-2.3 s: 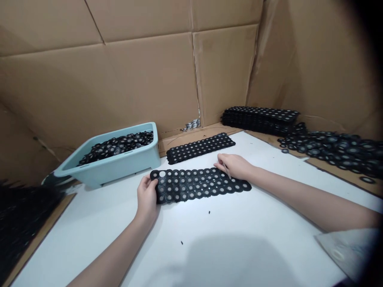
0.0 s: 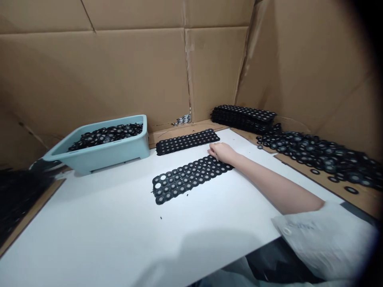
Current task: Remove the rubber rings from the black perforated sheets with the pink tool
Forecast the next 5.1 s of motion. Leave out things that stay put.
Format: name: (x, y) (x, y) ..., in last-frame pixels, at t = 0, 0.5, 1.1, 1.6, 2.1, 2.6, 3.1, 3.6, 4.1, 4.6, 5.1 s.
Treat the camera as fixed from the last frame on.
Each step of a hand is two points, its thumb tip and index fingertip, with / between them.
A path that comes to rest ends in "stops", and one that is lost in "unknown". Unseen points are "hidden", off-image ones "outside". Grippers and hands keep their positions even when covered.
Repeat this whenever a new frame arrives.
black perforated rubber sheet: (190, 176) (190, 176) (190, 176) (192, 175) (195, 182) (192, 175) (194, 173) (196, 174) (174, 178) (170, 176) (172, 176)
pink pen-shaped tool: (215, 154) (215, 154) (215, 153) (213, 154) (198, 170) (198, 177) (195, 182) (190, 187) (160, 180) (167, 177) (168, 182)
right hand: (211, 149)/(214, 152) (210, 149)/(213, 152) (210, 149)/(213, 151) (206, 152)/(209, 154) (186, 175)/(180, 173) (187, 182)/(186, 181) (185, 183)/(182, 182) (179, 185)/(178, 187) (151, 186)/(152, 185) (151, 184)/(155, 182) (152, 186)/(152, 190)

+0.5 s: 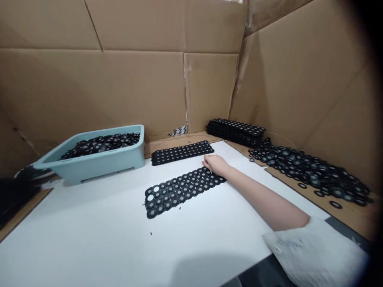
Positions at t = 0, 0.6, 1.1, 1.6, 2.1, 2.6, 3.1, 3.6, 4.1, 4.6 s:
black perforated rubber sheet: (184, 187) (184, 187) (185, 187) (188, 194) (186, 188) (187, 185) (189, 186) (168, 190) (163, 188) (165, 187)
pink pen-shaped tool: (209, 166) (209, 165) (207, 166) (191, 182) (191, 189) (188, 195) (183, 199) (153, 192) (161, 189) (161, 194)
right hand: (204, 161)/(208, 164) (204, 161)/(207, 163) (200, 164)/(203, 166) (179, 187)/(174, 185) (180, 195)/(179, 193) (178, 196)/(175, 194) (172, 197)/(171, 199) (143, 197)/(144, 197) (143, 196)/(148, 194) (144, 198)/(144, 202)

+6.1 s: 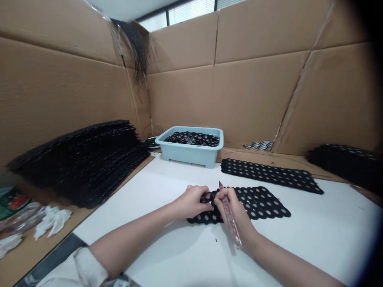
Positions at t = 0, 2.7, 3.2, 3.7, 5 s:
black perforated rubber sheet: (241, 203) (217, 191) (223, 200) (225, 204) (226, 205)
pink pen-shaped tool: (230, 215) (235, 188) (230, 196) (230, 197) (237, 186)
left hand: (213, 204)/(208, 200) (194, 186)/(199, 179) (197, 191)/(201, 187) (203, 191)/(201, 192) (200, 184)/(205, 185)
right hand: (218, 196)/(221, 200) (226, 181)/(228, 182) (219, 186)/(223, 186) (220, 190)/(223, 190) (228, 178)/(219, 174)

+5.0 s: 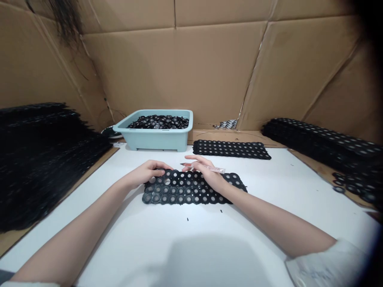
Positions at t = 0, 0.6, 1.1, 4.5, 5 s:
pink pen-shaped tool: (203, 167) (202, 172) (202, 174) outside (246, 172)
right hand: (194, 161)/(186, 159) (189, 173)/(187, 173) (189, 172)/(186, 181) outside (234, 170)/(236, 164)

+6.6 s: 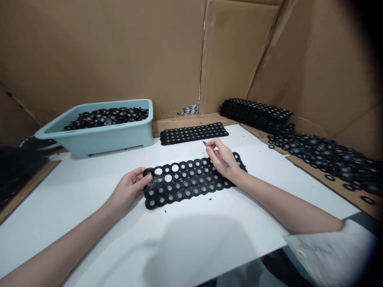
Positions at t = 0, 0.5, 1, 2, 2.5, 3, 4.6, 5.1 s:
black perforated rubber sheet: (194, 179) (191, 181) (186, 181) (198, 180) (198, 178) (199, 177) (188, 179) (185, 180)
pink pen-shaped tool: (217, 155) (210, 163) (212, 166) (201, 186) (199, 184) (193, 195) (305, 121) (285, 124)
left hand: (153, 175)/(153, 176) (151, 175)/(150, 175) (149, 173)/(150, 171) (167, 190)/(165, 193) (168, 187)/(164, 192) (167, 187)/(167, 193) (151, 174)/(152, 177) (147, 172)/(148, 170)
right hand: (209, 148)/(208, 149) (199, 158)/(196, 156) (196, 163)/(194, 165) (190, 187)/(184, 189) (188, 185)/(182, 187) (183, 188)/(177, 190) (297, 118)/(298, 117) unknown

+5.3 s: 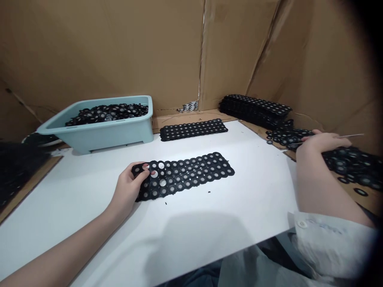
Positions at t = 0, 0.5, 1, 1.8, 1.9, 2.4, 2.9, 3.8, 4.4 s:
pink pen-shaped tool: (275, 121) (255, 124) (186, 165) (183, 169) (183, 170) (178, 172) (184, 169) hidden (333, 133)
left hand: (151, 169)/(149, 164) (151, 172)/(152, 165) (153, 169)/(152, 172) (154, 168)/(150, 176) (154, 168)/(150, 176) (154, 170)/(154, 175) (160, 180)/(159, 180) (157, 176)/(154, 175) (151, 169)/(150, 163)

